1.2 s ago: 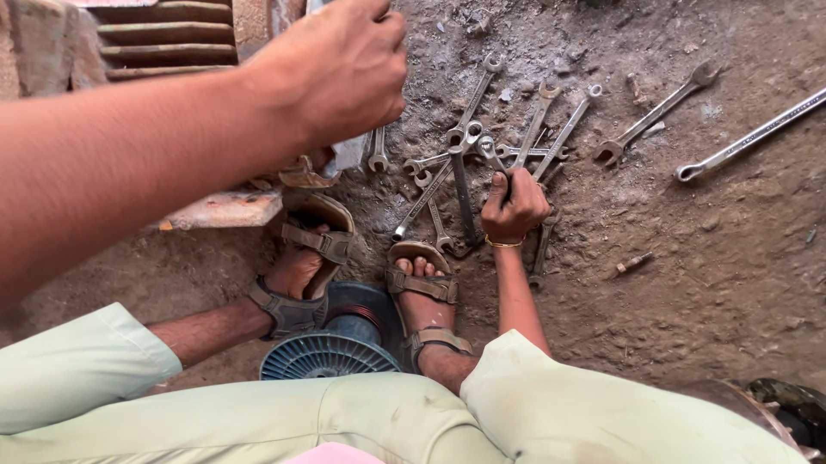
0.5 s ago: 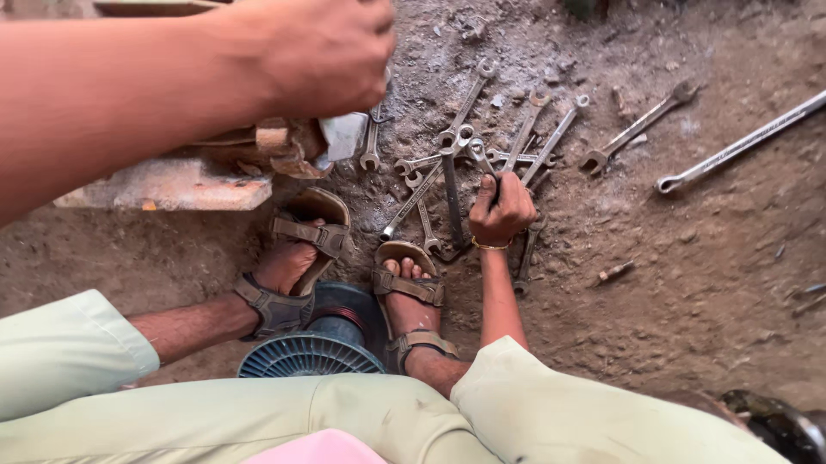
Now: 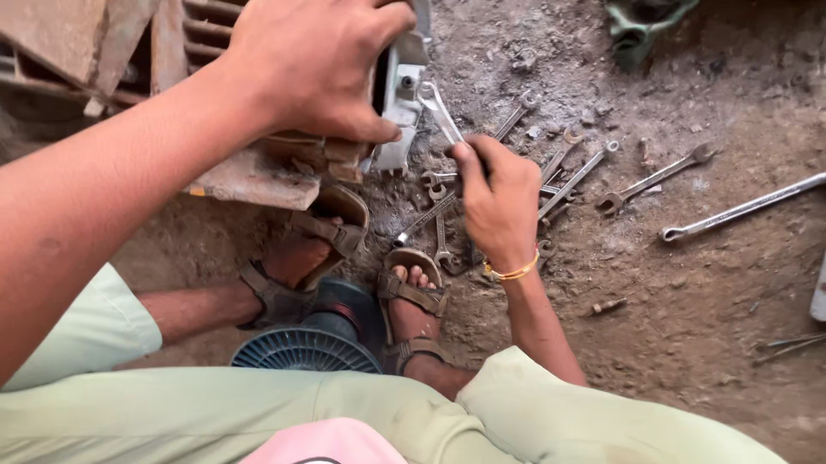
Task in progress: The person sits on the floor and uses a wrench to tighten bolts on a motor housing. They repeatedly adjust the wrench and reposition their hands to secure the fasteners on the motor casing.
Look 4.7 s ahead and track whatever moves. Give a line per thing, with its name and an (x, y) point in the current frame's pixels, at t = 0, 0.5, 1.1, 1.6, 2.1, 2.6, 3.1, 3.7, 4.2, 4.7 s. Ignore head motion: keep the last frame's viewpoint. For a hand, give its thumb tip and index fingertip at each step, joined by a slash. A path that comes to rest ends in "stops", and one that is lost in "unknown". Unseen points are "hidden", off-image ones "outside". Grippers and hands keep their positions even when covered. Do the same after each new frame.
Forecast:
silver ring wrench: (469, 157) (481, 142) (515, 114) (532, 59) (528, 19) (496, 140) (514, 121) (523, 32) (528, 28) (494, 137)
left hand: (388, 132)/(390, 36) (398, 130)/(398, 40) (393, 114)/(399, 45) (389, 110)/(400, 49) (391, 110)/(407, 41) (398, 114)/(404, 44) (387, 107)/(400, 52) (413, 115)/(415, 40) (396, 110)/(408, 27) (455, 83)/outside
right hand: (467, 148)/(463, 151) (465, 128)/(465, 130) (492, 95)/(488, 99) (499, 70)/(509, 66) (488, 61)/(512, 35) (474, 133)/(483, 131) (483, 105)/(488, 106) (482, 56)/(500, 45) (479, 51)/(504, 40) (483, 117)/(497, 114)

